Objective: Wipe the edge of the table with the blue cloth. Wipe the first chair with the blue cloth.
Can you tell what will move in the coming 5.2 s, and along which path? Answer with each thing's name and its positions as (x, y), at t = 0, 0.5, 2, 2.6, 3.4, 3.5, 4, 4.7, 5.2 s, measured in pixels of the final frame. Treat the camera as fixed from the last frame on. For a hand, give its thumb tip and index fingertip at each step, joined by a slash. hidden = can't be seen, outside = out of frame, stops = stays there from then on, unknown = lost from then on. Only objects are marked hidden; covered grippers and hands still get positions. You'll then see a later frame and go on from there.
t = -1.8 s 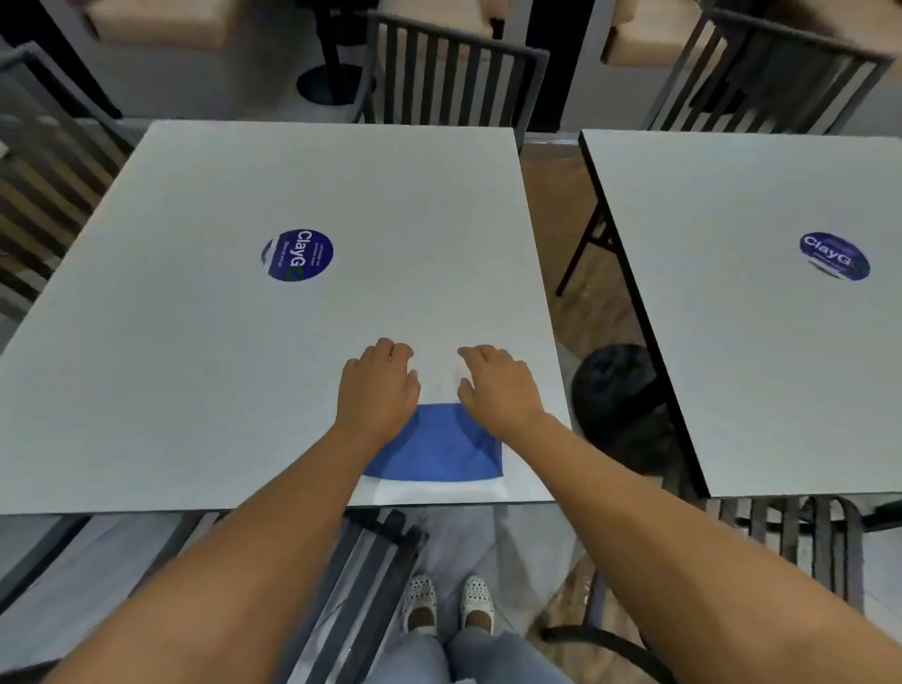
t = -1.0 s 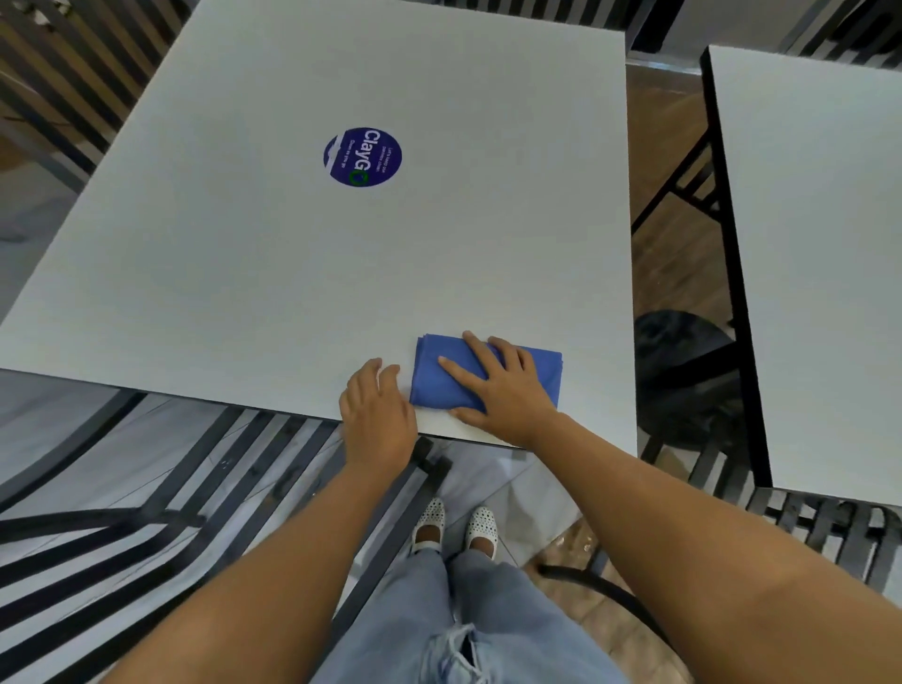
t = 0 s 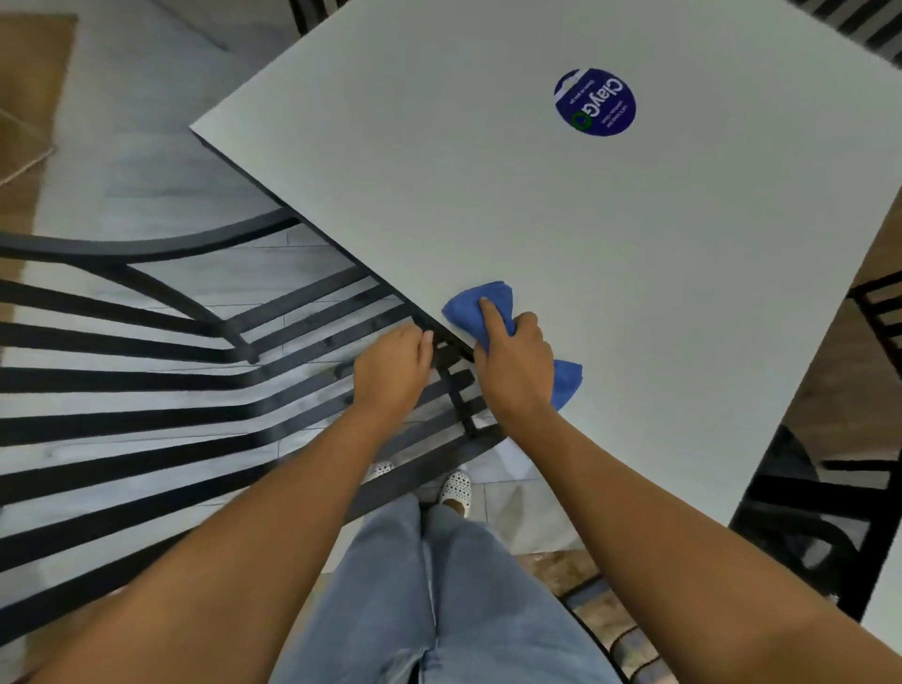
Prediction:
blue cloth: (507, 343) (348, 336) (280, 331) (283, 331) (335, 304) (358, 295) (351, 294) (374, 281) (372, 281)
left hand: (423, 328)/(416, 350) (315, 336)/(316, 337) (265, 339)/(251, 320) (261, 324)/(250, 309) (304, 311)/(290, 290) (304, 310)/(290, 290) (317, 304)/(310, 287) (318, 296)/(308, 287) (304, 301)/(299, 290)
right hand: (486, 335)/(492, 291) (333, 342)/(335, 301) (273, 341)/(270, 307) (267, 331)/(267, 310) (333, 301)/(326, 271) (353, 291)/(354, 259) (345, 292)/(343, 261) (372, 276)/(387, 248) (372, 278)/(384, 250)

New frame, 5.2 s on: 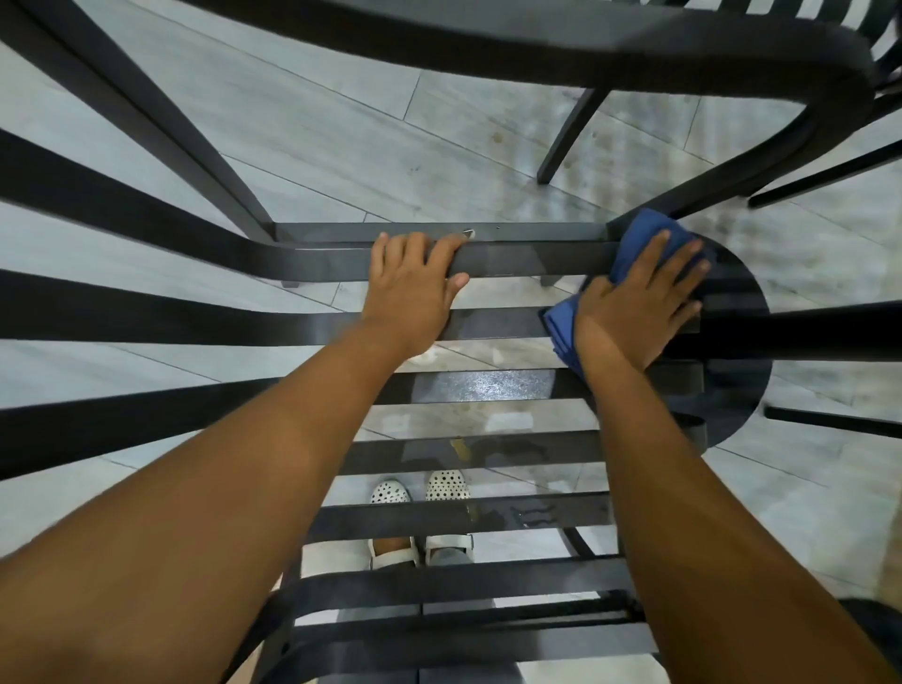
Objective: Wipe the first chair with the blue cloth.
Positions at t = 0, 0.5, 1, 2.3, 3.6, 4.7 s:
blue cloth: (623, 290) (383, 313) (335, 361) (504, 350) (527, 443) (498, 436)
left hand: (465, 268)/(453, 233) (357, 234)/(366, 215) (329, 269)/(336, 250) (436, 331)/(405, 305) (395, 328)/(365, 301) (394, 328)/(377, 298)
right hand: (610, 277)/(671, 231) (363, 324)/(359, 256) (302, 386)/(297, 319) (482, 352)/(504, 286) (508, 424)/(526, 355) (458, 413)/(481, 363)

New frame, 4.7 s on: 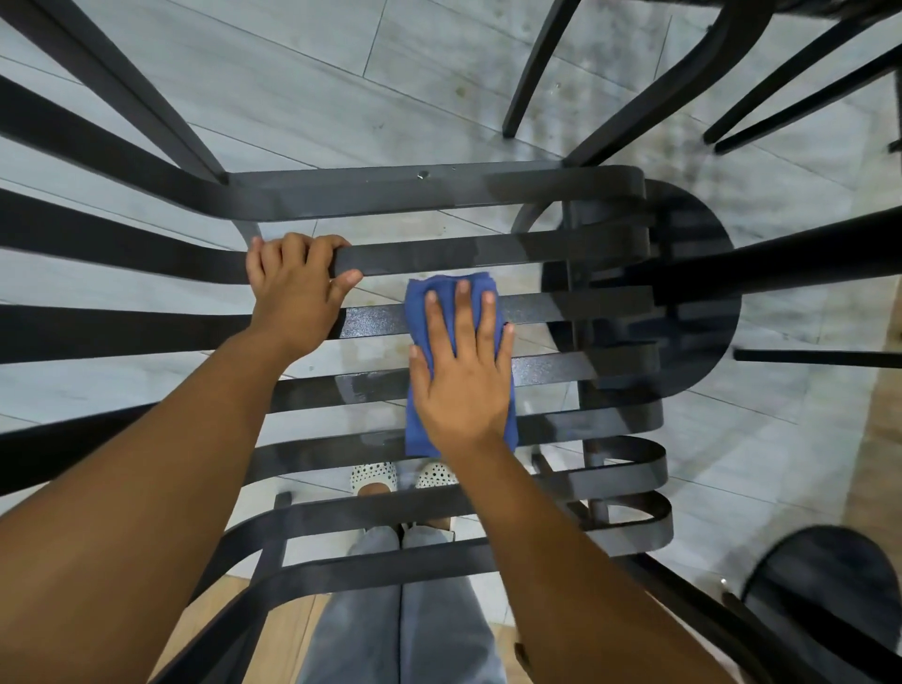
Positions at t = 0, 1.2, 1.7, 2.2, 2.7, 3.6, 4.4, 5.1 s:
blue cloth: (458, 364) (589, 390) (500, 398) (433, 402) (434, 410) (380, 477) (410, 484) (468, 489)
left hand: (351, 266)/(334, 239) (352, 265)/(335, 239) (352, 262)/(334, 236) (503, 429)/(480, 360) (489, 385)/(478, 349) (401, 457)/(402, 431) (464, 470)/(448, 418) (513, 474)/(486, 424)
right hand: (417, 343)/(439, 296) (567, 397)/(591, 344) (485, 423)/(486, 362) (511, 339)/(527, 278) (531, 336)/(524, 287) (526, 333)/(524, 281) (497, 342)/(524, 291) (493, 342)/(520, 288)

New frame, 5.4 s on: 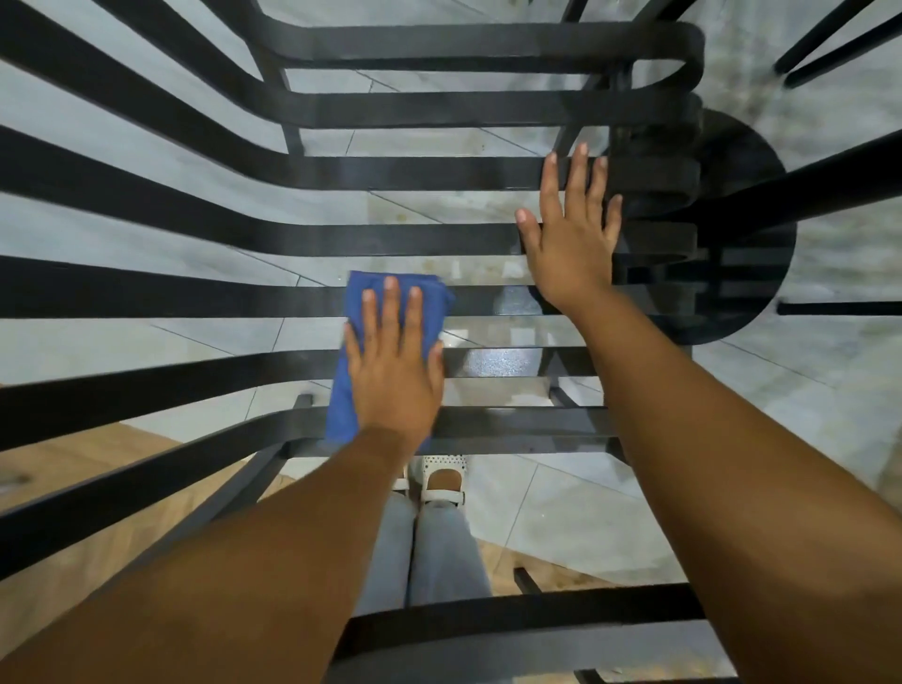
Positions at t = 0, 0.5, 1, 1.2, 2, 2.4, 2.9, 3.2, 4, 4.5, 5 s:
blue cloth: (388, 355) (423, 348) (534, 343) (503, 337) (605, 336) (556, 346) (583, 395) (559, 400) (441, 373) (355, 388) (351, 427)
left hand: (438, 338)/(408, 291) (359, 316)/(350, 267) (436, 358)/(422, 315) (446, 366)/(414, 350) (501, 371)/(467, 355) (500, 370)/(473, 350) (499, 365)/(481, 342) (473, 365)/(468, 340) (367, 365)/(365, 326) (341, 334)/(354, 317) (351, 334)/(360, 318)
right hand: (523, 207)/(554, 152) (389, 379)/(402, 305) (490, 388)/(505, 283) (460, 384)/(472, 275) (569, 375)/(589, 269) (508, 377)/(546, 279) (551, 393)/(618, 334) (509, 419)/(555, 329) (407, 427)/(399, 324) (336, 439)/(321, 356) (329, 403)/(327, 350)

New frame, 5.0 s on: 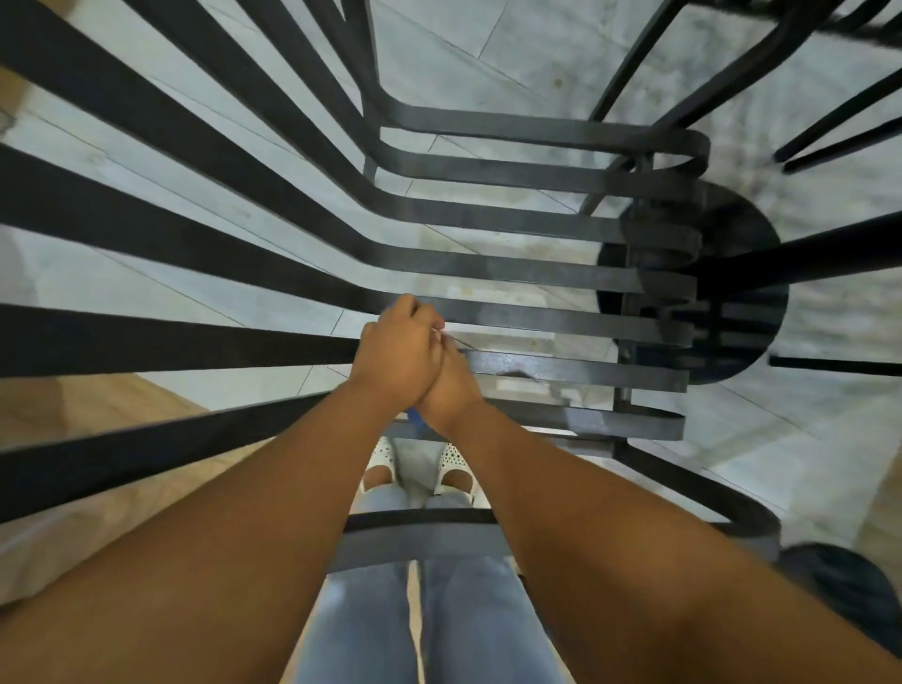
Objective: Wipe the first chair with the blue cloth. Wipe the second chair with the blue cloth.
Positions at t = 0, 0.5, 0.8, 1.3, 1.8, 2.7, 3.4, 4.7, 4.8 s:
blue cloth: (419, 402) (427, 345) (411, 322) (400, 319) (390, 188) (382, 67) outside outside outside
left hand: (437, 328)/(440, 318) (412, 271)/(393, 281) (385, 289)/(394, 248) (381, 303)/(412, 190) (367, 107)/(377, 133) (333, 1)/outside outside outside outside
right hand: (406, 380)/(405, 341) (429, 317)/(450, 334) (411, 320)/(484, 314) (395, 317)/(507, 312) (407, 188)/(428, 209) (389, 61)/(496, 101) outside outside outside

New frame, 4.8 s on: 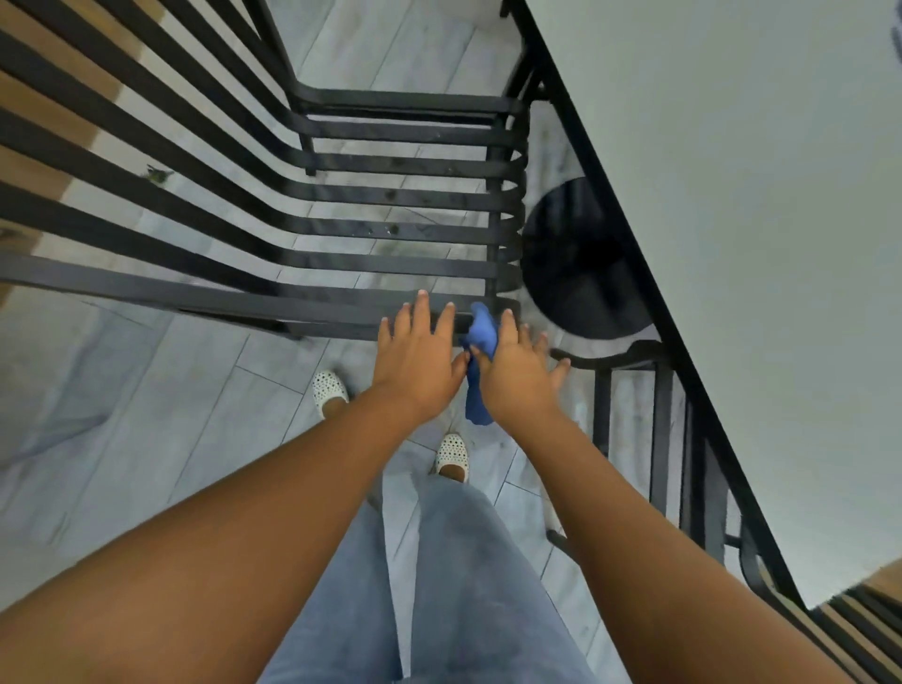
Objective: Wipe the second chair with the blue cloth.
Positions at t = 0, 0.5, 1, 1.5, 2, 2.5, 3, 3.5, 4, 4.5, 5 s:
blue cloth: (481, 361) (383, 243) (367, 179) (353, 120) (340, 119) (368, 124) (392, 131) (414, 123) (436, 123) (423, 124) (436, 160)
left hand: (465, 344)/(447, 293) (347, 226)/(339, 190) (347, 170)/(335, 141) (313, 134)/(316, 97) (312, 134)/(311, 94) (339, 131)/(327, 123) (346, 129)/(336, 135) (371, 130)/(357, 138) (370, 131)/(358, 133) stops
right hand: (480, 348)/(510, 306) (368, 222)/(390, 205) (355, 178)/(372, 157) (345, 118)/(365, 84) (320, 130)/(334, 82) (342, 144)/(355, 94) (371, 143)/(379, 99) (387, 121)/(405, 93) (417, 117)/(431, 90) (407, 122)/(417, 94) (418, 159)/(434, 119)

